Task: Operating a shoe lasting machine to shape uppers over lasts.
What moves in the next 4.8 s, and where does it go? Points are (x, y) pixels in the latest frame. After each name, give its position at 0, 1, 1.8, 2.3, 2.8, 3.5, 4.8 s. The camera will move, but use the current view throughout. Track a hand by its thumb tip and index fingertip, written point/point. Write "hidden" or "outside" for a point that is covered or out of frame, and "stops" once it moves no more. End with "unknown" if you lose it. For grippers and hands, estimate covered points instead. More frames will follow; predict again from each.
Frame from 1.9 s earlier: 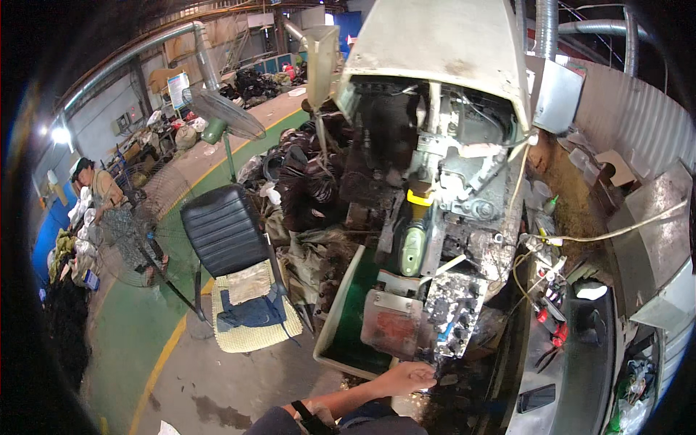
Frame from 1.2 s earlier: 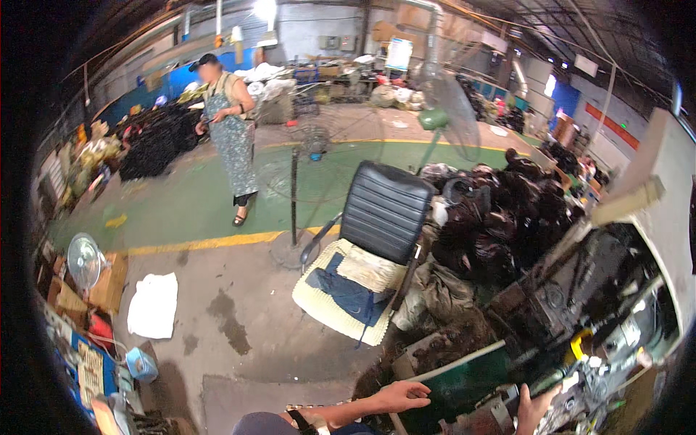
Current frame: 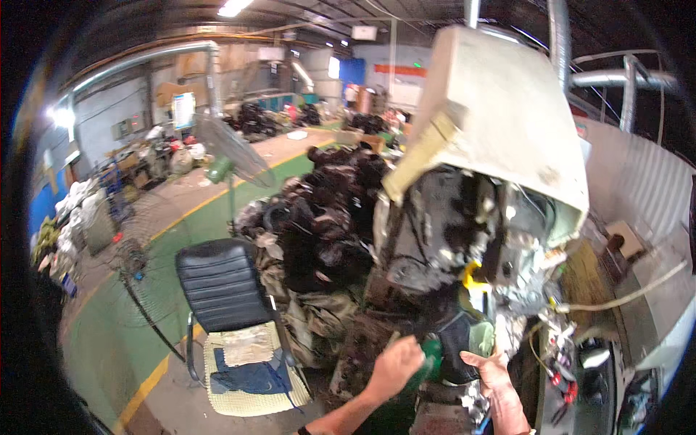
black shoe on green last: (457, 346) outside hidden hidden hidden hidden hidden
black leather shoe upper: hidden (599, 400) (599, 400) outside outside hidden outside
green shoe last with white insole: hidden (592, 363) (592, 363) (592, 363) (592, 363) outside outside
left hand: (419, 359)/(413, 342) (543, 431)/(535, 434) (564, 434)/(567, 428) outside (581, 374)/(587, 363) outside outside
right hand: (462, 355)/(486, 329) outside unknown

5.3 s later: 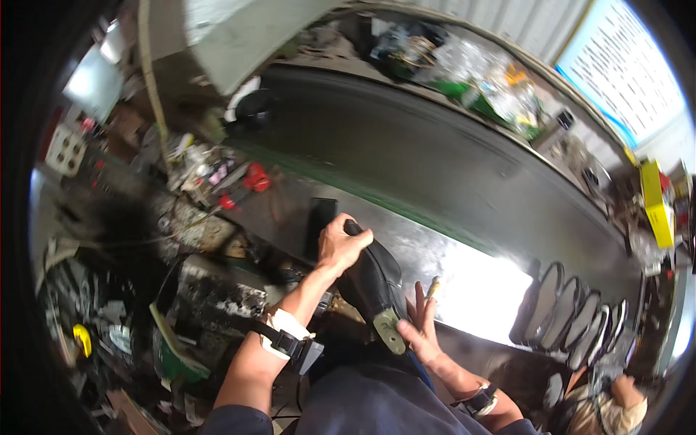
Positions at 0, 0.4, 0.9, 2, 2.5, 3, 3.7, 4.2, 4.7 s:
black leather shoe upper: (372, 277) (246, 329) (140, 363) (134, 345) (132, 347) (127, 346) (127, 346) (127, 346) hidden
green shoe last with white insole: (388, 328) (281, 386) (160, 401) (153, 374) (150, 374) (147, 374) (147, 374) (147, 374) hidden
left hand: (372, 233)/(358, 230) (214, 290)/(208, 286) (131, 378)/(135, 372) (151, 360)/(152, 354) (152, 359)/(154, 350) (235, 401)/(242, 400) (225, 402)/(226, 401) (133, 402)/(140, 395) (275, 337)/(271, 329)
right hand: (400, 322)/(429, 288) (274, 328)/(276, 302) (156, 358)/(153, 346) (149, 334)/(155, 310) (145, 329)/(150, 313) (219, 280)/(228, 275) (270, 281)/(274, 275) (344, 315)/(350, 304) (362, 302)/(366, 287)

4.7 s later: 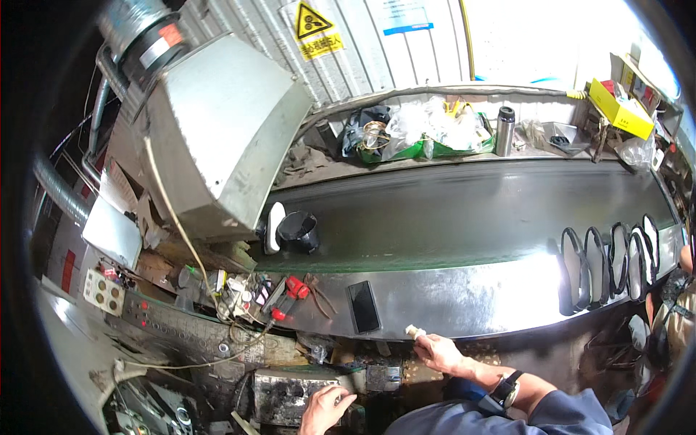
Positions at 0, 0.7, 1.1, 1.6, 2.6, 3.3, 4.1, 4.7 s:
black leather shoe upper: (298, 232) (298, 232) (346, 235) (408, 238) (504, 288) (504, 274) (439, 311) (450, 327)
green shoe last with white insole: (275, 226) (275, 226) hidden hidden (388, 235) (440, 283) (453, 314) (469, 339)
left hand: (354, 397)/(349, 393) (333, 260)/(314, 241) (357, 232)/(359, 230) (317, 243)/(306, 236) (394, 257)/(403, 245) (455, 339)/(470, 329) (425, 269)/(425, 271) (440, 290)/(422, 292)
right hand: (420, 348)/(418, 334) (465, 286)/(464, 293) (439, 262)/(457, 262) (419, 246)/(450, 254) (525, 330)/(539, 321) (509, 291)/(508, 297) (457, 359)/(455, 351) (466, 363)/(480, 333)

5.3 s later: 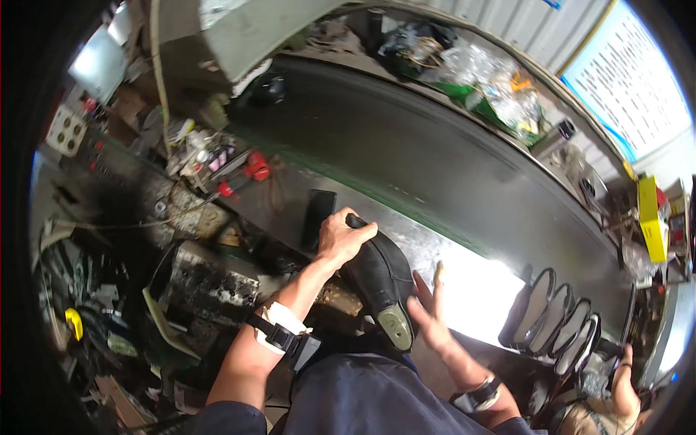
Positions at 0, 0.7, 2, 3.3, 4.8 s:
black leather shoe upper: hidden (85, 355) hidden hidden outside
green shoe last with white insole: hidden (104, 365) hidden hidden outside
black leather shoe upper: (378, 274) (178, 334) (133, 326) (136, 317) (98, 365)
green shoe last with white insole: (395, 326) (231, 364) (163, 348) (171, 344) (117, 378)
left hand: (374, 227)/(359, 225) (117, 326)/(111, 338) (125, 352)/(128, 343) (140, 350)/(145, 341) (109, 411)/(107, 396)
right hand: (411, 301)/(432, 269) (178, 328)/(175, 313) (132, 322)/(140, 304) (145, 318)/(149, 325) outside/(146, 413)

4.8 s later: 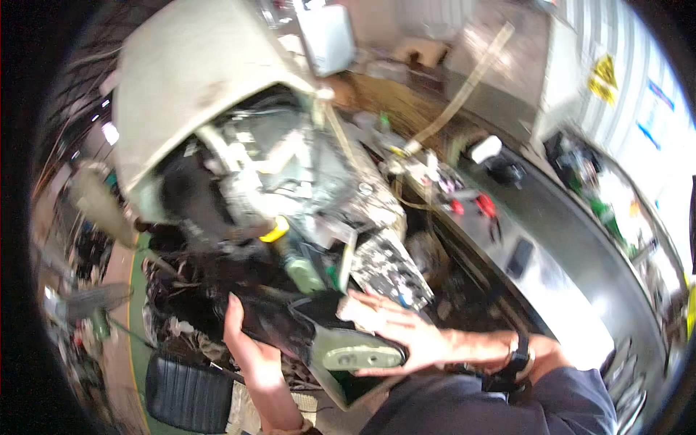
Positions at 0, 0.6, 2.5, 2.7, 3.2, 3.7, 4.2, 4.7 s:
black leather shoe upper: (299, 330) (569, 290) (644, 323) stops
green shoe last with white insole: (353, 353) (577, 287) (642, 317) stops
black leather shoe upper: (506, 171) (506, 171) (549, 271) (554, 287) (582, 308) (533, 311) (524, 305) (523, 334)
green shoe last with white insole: (485, 149) (485, 149) (485, 149) (507, 179) (567, 257) (563, 308) (551, 312) (552, 341)
left hand: (230, 299)/(242, 284) (506, 265)/(502, 276) (474, 169)/(472, 157) (485, 193)/(487, 176) (549, 294)/(562, 294) (560, 262)/(560, 273) (547, 265)/(541, 267) (551, 300)/(537, 290)
right hand: (367, 374)/(352, 325) (566, 295)/(561, 291) (574, 274)/(565, 276) (573, 292)/(570, 292) (591, 335)/(582, 331) (547, 337)/(550, 334) (533, 327)/(557, 320) (529, 360)/(548, 343)

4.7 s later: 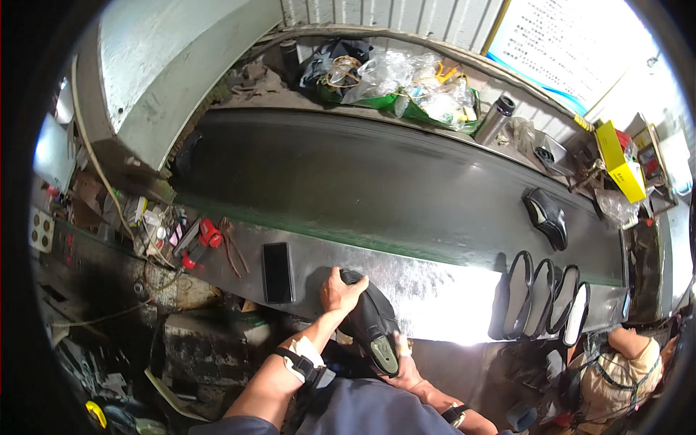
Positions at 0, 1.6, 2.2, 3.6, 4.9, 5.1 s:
black leather shoe upper: (368, 315) (159, 426) (143, 403) (147, 404) (145, 407) (141, 408)
green shoe last with white insole: (383, 353) outside (174, 417) (187, 426) (181, 429) (179, 430)
left hand: (367, 279)/(343, 273) outside (150, 426)/(149, 417) (157, 424)/(157, 416) (154, 430)/(153, 419) (153, 433)/(150, 416)
right hand: (376, 369)/(390, 337) (158, 416)/(152, 401) (142, 391)/(143, 369) (145, 398)/(147, 378) (147, 400)/(150, 389) (152, 403)/(160, 410)

